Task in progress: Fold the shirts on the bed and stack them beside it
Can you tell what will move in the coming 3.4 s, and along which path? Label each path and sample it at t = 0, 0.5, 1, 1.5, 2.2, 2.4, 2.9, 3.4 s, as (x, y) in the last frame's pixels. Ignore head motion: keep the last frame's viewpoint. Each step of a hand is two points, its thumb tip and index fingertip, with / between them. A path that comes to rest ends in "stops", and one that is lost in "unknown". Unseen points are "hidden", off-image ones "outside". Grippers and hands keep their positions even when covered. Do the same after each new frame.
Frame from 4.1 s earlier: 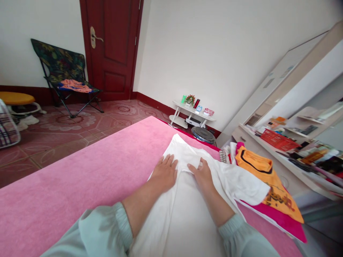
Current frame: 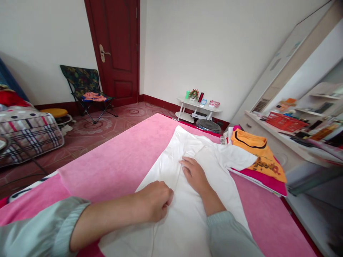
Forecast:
white T-shirt with Popeye print: (182, 194) (186, 187) (192, 184) (192, 184) (191, 185) (192, 184) (192, 183) (183, 183)
left hand: (164, 209)/(168, 208) (182, 158)/(182, 149) (178, 156)/(176, 158) (171, 152)/(166, 150) (182, 160)/(183, 154) (183, 162)/(185, 155) (183, 162)/(185, 157) (182, 161)/(186, 152)
right hand: (186, 168)/(179, 162) (190, 165)/(185, 159) (231, 164)/(238, 159) unknown

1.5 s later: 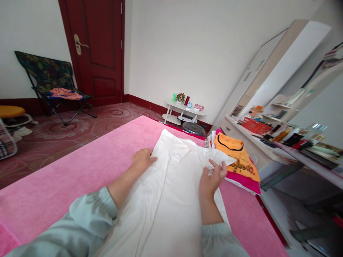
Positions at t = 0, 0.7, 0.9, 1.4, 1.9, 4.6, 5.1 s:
white T-shirt with Popeye print: (177, 192) (177, 192) (178, 192) (178, 190) (169, 194) (171, 183) (168, 184)
left hand: (156, 158)/(150, 157) (168, 167)/(169, 160) (168, 169)/(170, 161) (168, 169)/(171, 163) (168, 169)/(171, 158) (180, 135)/(179, 135) (175, 146)/(172, 136)

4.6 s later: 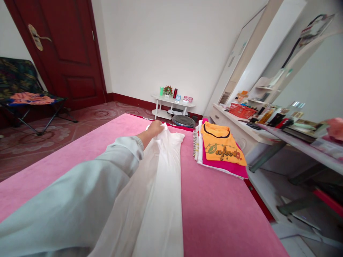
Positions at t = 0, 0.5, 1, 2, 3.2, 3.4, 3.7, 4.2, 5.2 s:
white T-shirt with Popeye print: (158, 182) (156, 183) (142, 209) (142, 210) (157, 169) (158, 168) (160, 167) (158, 165) (149, 185)
left hand: (164, 129)/(163, 129) (160, 142)/(157, 131) (149, 190)/(161, 186) (145, 229)/(156, 229) (166, 152)/(169, 146) (170, 161)/(173, 154) (170, 159)/(171, 150) (162, 148)/(154, 141) (152, 162)/(152, 150)

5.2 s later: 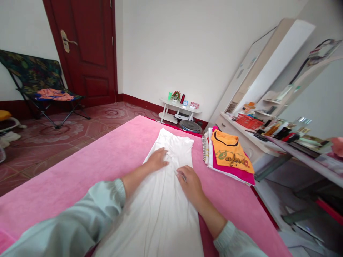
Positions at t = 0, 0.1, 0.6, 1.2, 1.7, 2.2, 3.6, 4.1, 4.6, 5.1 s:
white T-shirt with Popeye print: (165, 182) (164, 183) (164, 188) (166, 184) (165, 183) (165, 183) (164, 185) (164, 185) (164, 196) (168, 170)
left hand: (168, 162)/(168, 151) (165, 166)/(168, 158) (168, 163)/(170, 154) (171, 152)/(172, 152) (171, 148)/(172, 144) (171, 157)/(170, 147) (169, 157)/(172, 145) (142, 176)/(151, 173) (123, 233)/(129, 215) (155, 154)/(152, 147)
right hand: (179, 174)/(177, 171) (176, 174)/(176, 174) (175, 177)/(174, 179) (168, 193)/(174, 196) (169, 191)/(169, 199) (167, 181)/(167, 169) (171, 178)/(174, 165) (195, 202)/(186, 189) outside/(175, 252) unknown

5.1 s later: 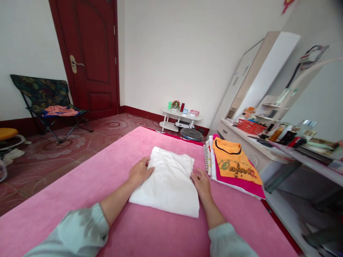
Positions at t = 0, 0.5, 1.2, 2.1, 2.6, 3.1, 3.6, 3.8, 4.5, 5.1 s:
white T-shirt with Popeye print: (169, 182) (172, 183) (170, 183) (162, 176) (163, 162) (177, 186) (178, 191) (176, 190) (174, 185) (178, 189)
left hand: (154, 165)/(152, 158) (170, 175)/(168, 162) unknown

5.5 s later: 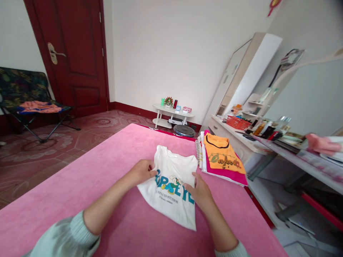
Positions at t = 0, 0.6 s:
white T-shirt with Popeye print: (173, 183) (183, 190)
left hand: (156, 174)/(154, 174) (167, 170)/(168, 175)
right hand: (186, 182)/(192, 173) (192, 176)/(189, 173)

